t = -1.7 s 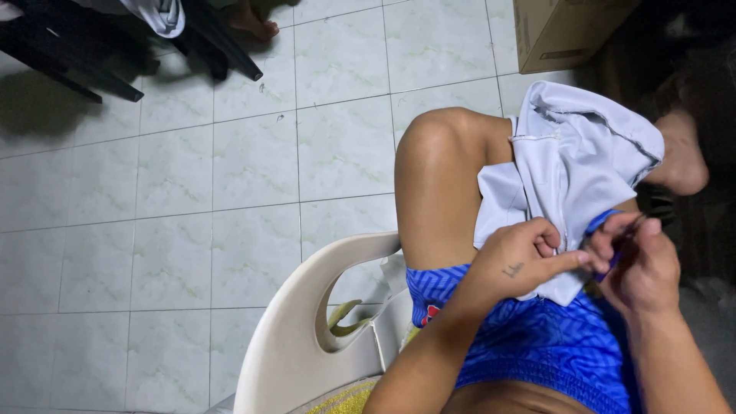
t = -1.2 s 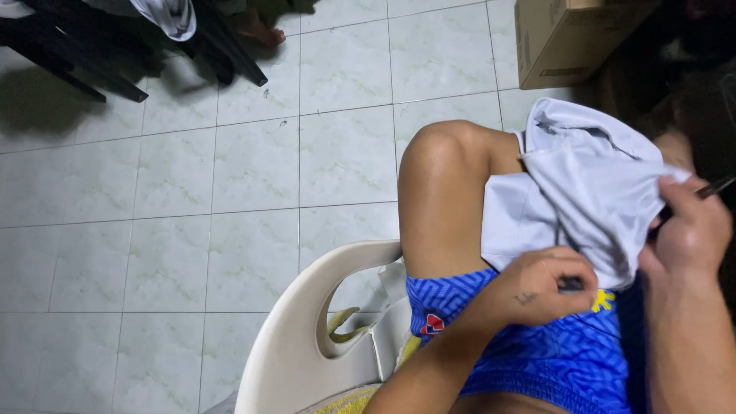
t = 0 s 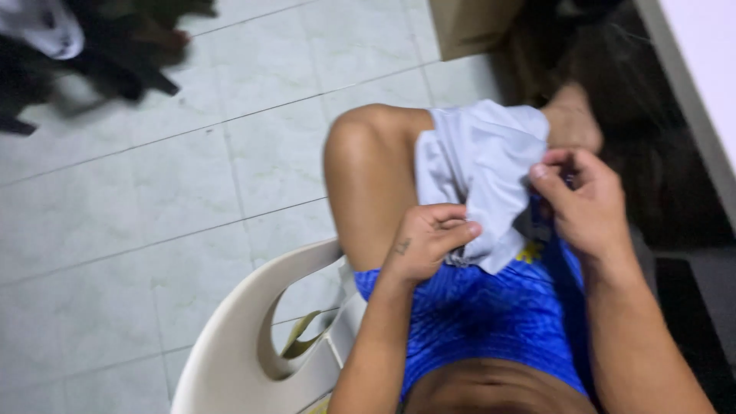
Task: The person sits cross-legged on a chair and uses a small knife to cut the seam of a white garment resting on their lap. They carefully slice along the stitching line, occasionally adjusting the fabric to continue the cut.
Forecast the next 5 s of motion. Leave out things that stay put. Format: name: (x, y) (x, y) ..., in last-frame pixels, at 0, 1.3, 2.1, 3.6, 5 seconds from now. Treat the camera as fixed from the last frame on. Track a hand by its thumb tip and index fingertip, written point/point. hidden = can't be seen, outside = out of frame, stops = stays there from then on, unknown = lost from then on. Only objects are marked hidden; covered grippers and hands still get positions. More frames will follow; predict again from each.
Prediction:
white garment: (485, 175) (493, 180) (468, 163) (447, 158) (439, 158)
blue-handled thread snips: hidden (593, 145) (505, 130) (441, 247) (478, 233)
left hand: (478, 230)/(478, 221) (491, 282)/(511, 286) (480, 227)/(486, 225) (330, 153)/(316, 144) (453, 227)/(453, 255)
right hand: (534, 169)/(540, 161) (563, 139)/(572, 143) (491, 118)/(499, 140) (429, 257)/(430, 244) (475, 236)/(463, 228)

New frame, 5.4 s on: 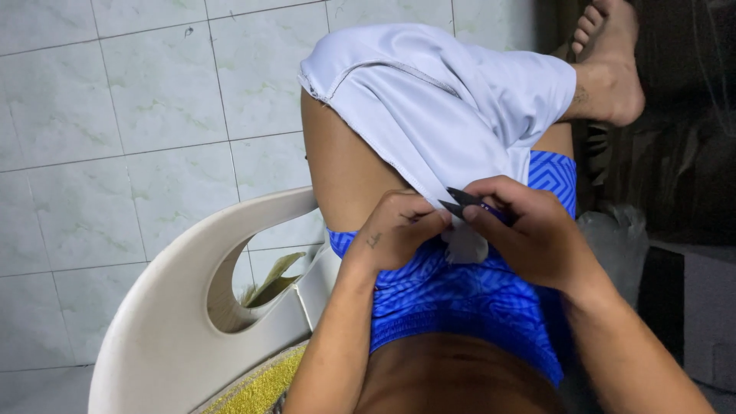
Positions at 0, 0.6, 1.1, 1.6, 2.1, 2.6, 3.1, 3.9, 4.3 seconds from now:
blue-handled thread snips: (471, 207) (471, 208) (466, 203) (465, 177) (500, 192) (505, 203) (496, 224) (492, 222) (486, 220)
left hand: (449, 220)/(449, 229) (448, 222)/(467, 212) (451, 223)/(461, 230) (490, 253)/(469, 250) (467, 230)/(465, 225) (468, 217)/(460, 207) (470, 225)/(465, 219) (468, 223)/(463, 220) (468, 219)/(464, 219)
right hand: (467, 212)/(457, 194) (464, 212)/(453, 196) (458, 204)/(453, 194) (460, 176)/(464, 166) (462, 215)/(478, 185) (476, 218)/(491, 195) (496, 225)/(483, 217) (490, 225)/(478, 221) (482, 224)/(471, 223)

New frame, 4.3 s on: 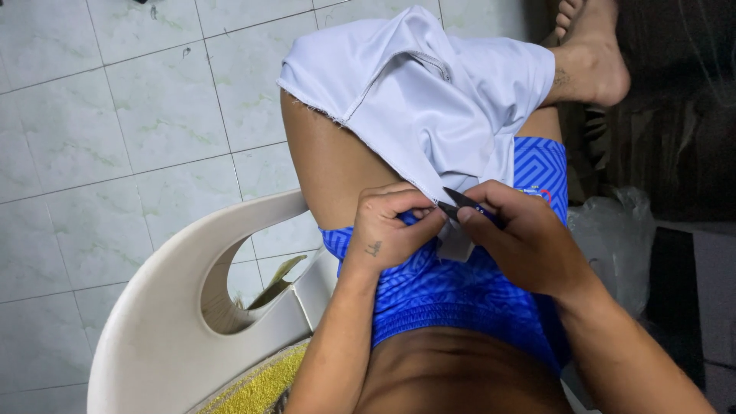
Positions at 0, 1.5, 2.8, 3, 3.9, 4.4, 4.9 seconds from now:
white garment: (420, 99) (423, 91) (430, 114) (429, 119) (432, 111) stops
blue-handled thread snips: (467, 208) (447, 171) (415, 249) (411, 268) (412, 180) (405, 178) (408, 175)
left hand: (450, 209)/(445, 209) (456, 216)/(445, 221) (375, 164)/(363, 172) (363, 168)/(361, 177) (390, 191)/(381, 176) (391, 189)/(384, 178) (395, 190)/(387, 178)
right hand: (464, 212)/(453, 212) (443, 177)/(447, 167) (410, 251)/(405, 243) (412, 263)/(403, 261) (408, 188)/(397, 166) stops

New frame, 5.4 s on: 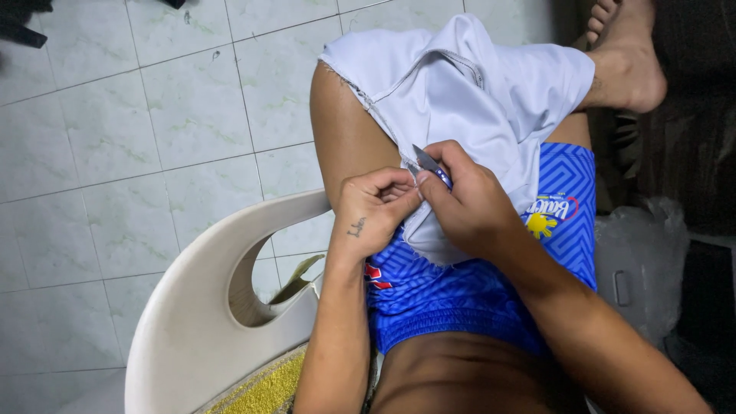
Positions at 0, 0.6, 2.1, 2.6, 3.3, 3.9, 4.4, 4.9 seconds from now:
white garment: (460, 109) (466, 99) (473, 114) (475, 115) (474, 114) (477, 115) (482, 111) (480, 110)
blue-handled thread snips: (429, 168) (470, 138) (473, 202) (472, 200) (465, 198) (469, 195) (468, 182) (464, 173)
left hand: (425, 193)/(420, 184) (478, 233)/(476, 224) (442, 198)/(435, 181) (442, 198)/(437, 181) (444, 199)/(442, 193) (454, 199)/(450, 193) (463, 208)/(463, 205) (458, 211)/(459, 207)
right hand: (426, 174)/(421, 162) (446, 149)/(458, 128) (471, 213)/(464, 198) (467, 207)/(459, 196) (463, 213)/(452, 206) (464, 206)/(452, 200) (461, 191)/(455, 179) (458, 179)/(456, 156)

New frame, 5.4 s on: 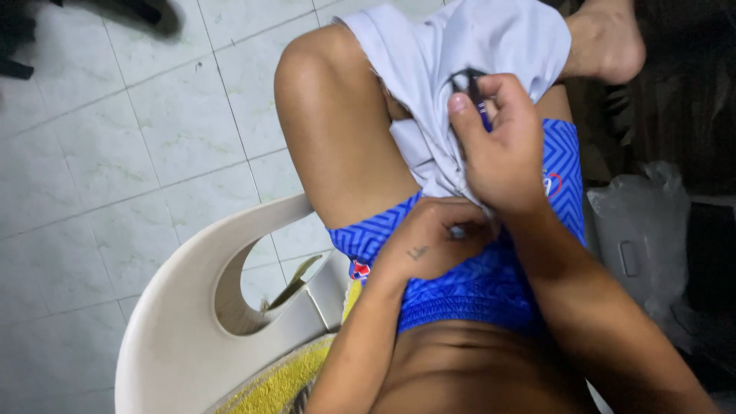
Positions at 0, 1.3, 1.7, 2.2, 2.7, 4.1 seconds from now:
white garment: (454, 75) (477, 105) (471, 105) (474, 108) (473, 105) (482, 105)
blue-handled thread snips: (477, 101) (483, 191) (484, 193) (482, 199) (483, 198) (495, 195)
left hand: (479, 234)/(493, 237) (423, 177)/(429, 176) (436, 186)/(432, 177) (456, 200)/(446, 177) (457, 197)/(446, 175) (472, 206)/(461, 179)
right hand: (458, 99)/(471, 93) (463, 204)/(475, 191) (460, 204)/(474, 189) (476, 202)/(474, 198) (476, 203)/(473, 200) (499, 196)/(492, 207)

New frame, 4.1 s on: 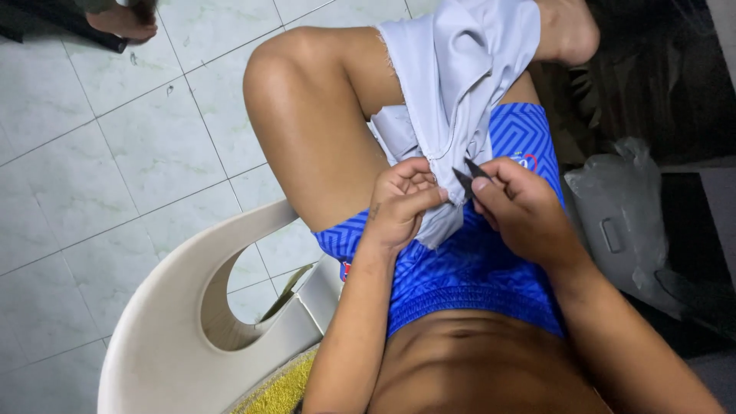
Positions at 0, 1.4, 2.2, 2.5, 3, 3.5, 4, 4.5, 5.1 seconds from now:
white garment: (451, 94) (471, 81) (410, 87) (425, 22) (405, 85) (409, 74) (390, 99) (331, 104) (449, 13)
blue-handled thread snips: (474, 181) (502, 154) (517, 78) outside (424, 154) (438, 174) (527, 52) outside (494, 4)
left hand: (452, 194)/(439, 169) (454, 176)/(455, 127) (310, 65)/(334, 37) (305, 145)/(335, 108) (358, 163)/(359, 151) (357, 164)/(369, 172) (267, 140)/(268, 94) (177, 246)/(178, 152) (437, 216)/(462, 154)
right hand: (477, 182)/(472, 193) (471, 167)/(493, 151) (487, 88)/(510, 53) outside (391, 185)/(402, 145) (414, 175)/(409, 165) (478, 65)/(512, 37) outside outside

